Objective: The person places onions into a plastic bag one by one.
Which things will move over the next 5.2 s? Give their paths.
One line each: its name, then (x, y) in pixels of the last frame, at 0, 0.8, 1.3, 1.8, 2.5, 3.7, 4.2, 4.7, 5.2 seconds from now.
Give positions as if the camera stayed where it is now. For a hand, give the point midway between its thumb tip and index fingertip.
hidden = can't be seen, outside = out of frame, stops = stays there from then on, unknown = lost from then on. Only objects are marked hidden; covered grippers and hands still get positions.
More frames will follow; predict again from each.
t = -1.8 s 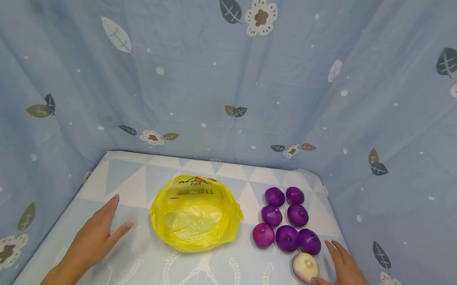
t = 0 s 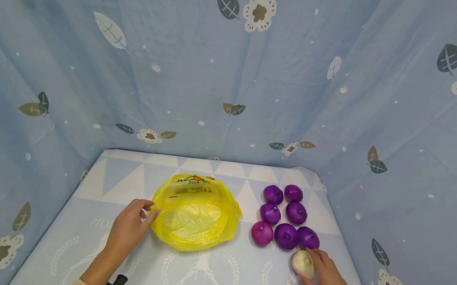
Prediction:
white onion: (303, 265) (302, 265) (302, 266) (300, 265) (295, 261) (262, 236) (248, 228) (228, 222) (212, 218)
right hand: (300, 264) (300, 267) (298, 266) (297, 266) (292, 261) (259, 238) (245, 230) (227, 224) (211, 219)

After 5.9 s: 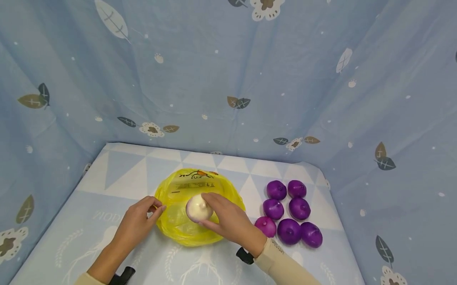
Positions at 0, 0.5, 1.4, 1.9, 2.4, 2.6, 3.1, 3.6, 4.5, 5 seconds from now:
white onion: (199, 209) (192, 200) (181, 192) (179, 191) (179, 190) stops
right hand: (200, 209) (191, 201) (182, 192) (180, 190) (178, 188) (178, 188) (176, 190) (176, 191) (192, 201) (218, 211)

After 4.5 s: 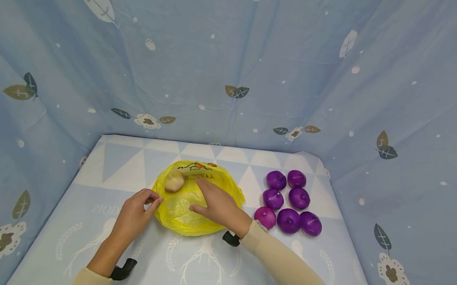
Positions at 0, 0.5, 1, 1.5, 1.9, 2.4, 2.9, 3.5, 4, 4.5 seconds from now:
magenta onion: (265, 217) (265, 217) (265, 217) (265, 217) (265, 217) (264, 218) (264, 218) (263, 219) (261, 215) (251, 208)
right hand: (190, 195) (217, 205) (250, 215) (264, 222) (266, 220) (264, 220) (263, 220) (263, 221) (260, 217) (251, 211)

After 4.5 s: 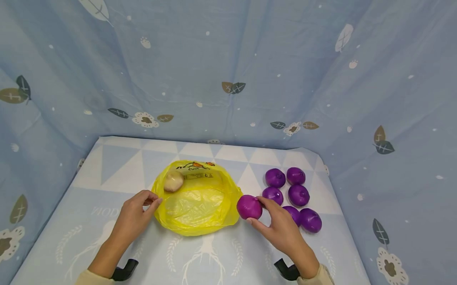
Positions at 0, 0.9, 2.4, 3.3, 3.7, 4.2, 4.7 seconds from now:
magenta onion: (249, 207) (229, 200) (206, 188) (201, 184) (198, 183) (195, 181) (193, 177)
right hand: (250, 210) (229, 200) (206, 189) (200, 185) (197, 183) (194, 181) (192, 179)

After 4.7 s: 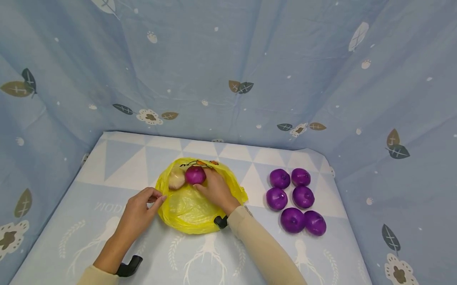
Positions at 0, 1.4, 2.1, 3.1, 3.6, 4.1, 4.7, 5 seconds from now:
right hand: (195, 178) (197, 177) (200, 186) (254, 205) (289, 214) (324, 216) (318, 222) (316, 223)

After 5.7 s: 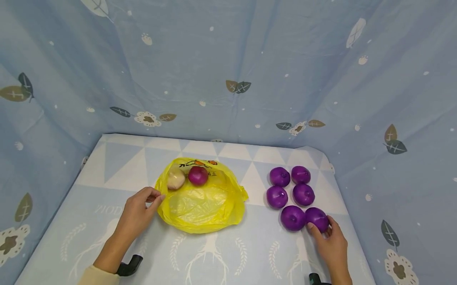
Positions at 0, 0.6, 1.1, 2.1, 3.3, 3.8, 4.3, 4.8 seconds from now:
purple onion: (317, 219) (314, 212) (293, 208) (232, 211) (219, 191) (216, 183) (216, 178) (214, 177)
right hand: (319, 220) (315, 212) (293, 209) (231, 211) (218, 191) (215, 182) (215, 177) (214, 174)

